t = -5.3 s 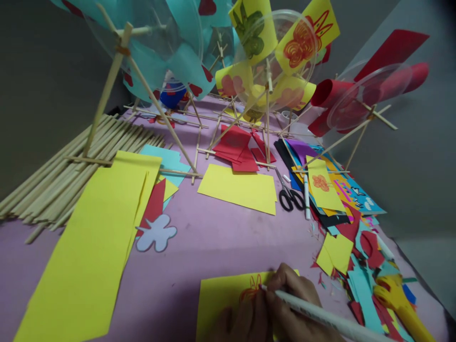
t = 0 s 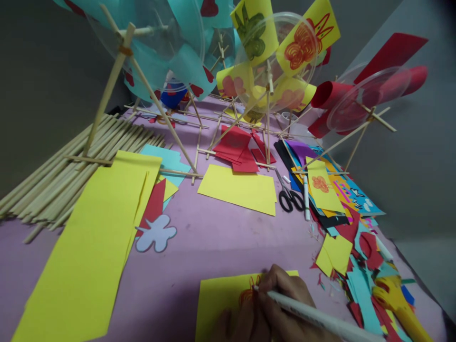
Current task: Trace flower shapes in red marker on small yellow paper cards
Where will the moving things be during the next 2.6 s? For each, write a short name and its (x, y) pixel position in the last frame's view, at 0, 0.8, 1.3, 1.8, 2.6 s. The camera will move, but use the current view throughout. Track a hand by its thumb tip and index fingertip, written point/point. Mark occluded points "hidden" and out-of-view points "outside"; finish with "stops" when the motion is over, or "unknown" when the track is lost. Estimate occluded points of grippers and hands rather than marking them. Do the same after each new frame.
white marker with pale tip: (322, 316) (337, 309) (330, 301) (354, 302) (310, 309)
white marker with red tip: hidden hidden hidden (255, 315) (211, 284)
yellow card with red flower drawing: hidden hidden hidden (266, 314) (250, 305)
right hand: (261, 286)/(268, 307) (268, 284)/(275, 300) (268, 283)/(275, 299) (293, 256)/(292, 261) (298, 300)/(302, 281)

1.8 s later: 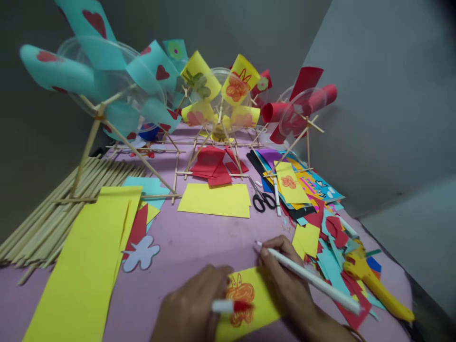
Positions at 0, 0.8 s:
white marker with pale tip: (310, 277) (284, 295)
white marker with red tip: (229, 306) (198, 293)
left hand: (218, 294)/(233, 279) (188, 317)/(192, 290)
right hand: (263, 250)/(264, 256) (274, 290)/(274, 271)

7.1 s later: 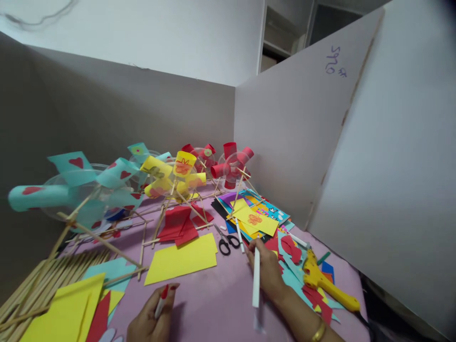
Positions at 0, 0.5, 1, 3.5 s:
white marker with pale tip: (256, 274) (246, 279) (217, 286) (280, 276)
white marker with red tip: hidden (167, 299) (155, 294) (181, 308)
blank yellow card: (182, 258) (182, 258) (186, 263) outside
right hand: (248, 249)/(249, 255) (235, 259)/(235, 268) (213, 279)/(210, 265) (247, 271)/(251, 278)

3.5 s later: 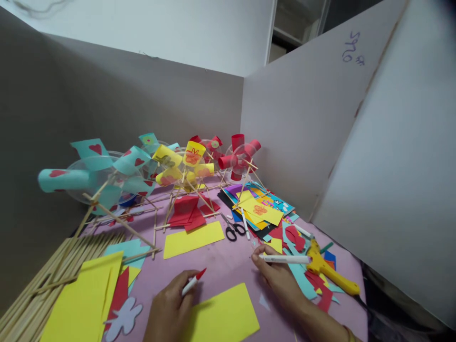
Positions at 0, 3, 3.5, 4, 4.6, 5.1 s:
white marker with pale tip: (284, 258) (282, 193) (280, 199) (278, 205) stops
white marker with red tip: (192, 282) hidden hidden (194, 289) (195, 283) (210, 279)
blank yellow card: (219, 316) (219, 316) (219, 316) (219, 316) outside outside
right hand: (253, 253)/(256, 260) (279, 198)/(279, 195) unknown

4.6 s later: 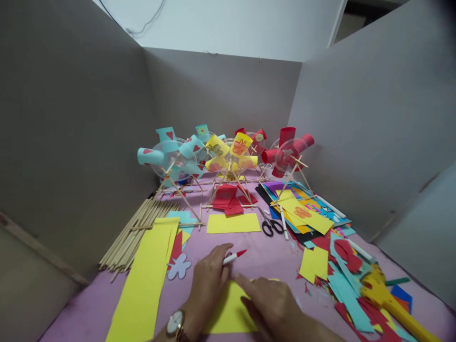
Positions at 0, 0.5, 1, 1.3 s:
white marker with red tip: (233, 256) (247, 257) (254, 251) (252, 251)
left hand: (223, 264)/(233, 247) (233, 270)/(239, 242) (237, 271)/(246, 250) (241, 273)/(248, 269)
right hand: (253, 294)/(235, 272) (243, 296)/(239, 264) (245, 288)/(243, 253) (247, 285)/(242, 250)

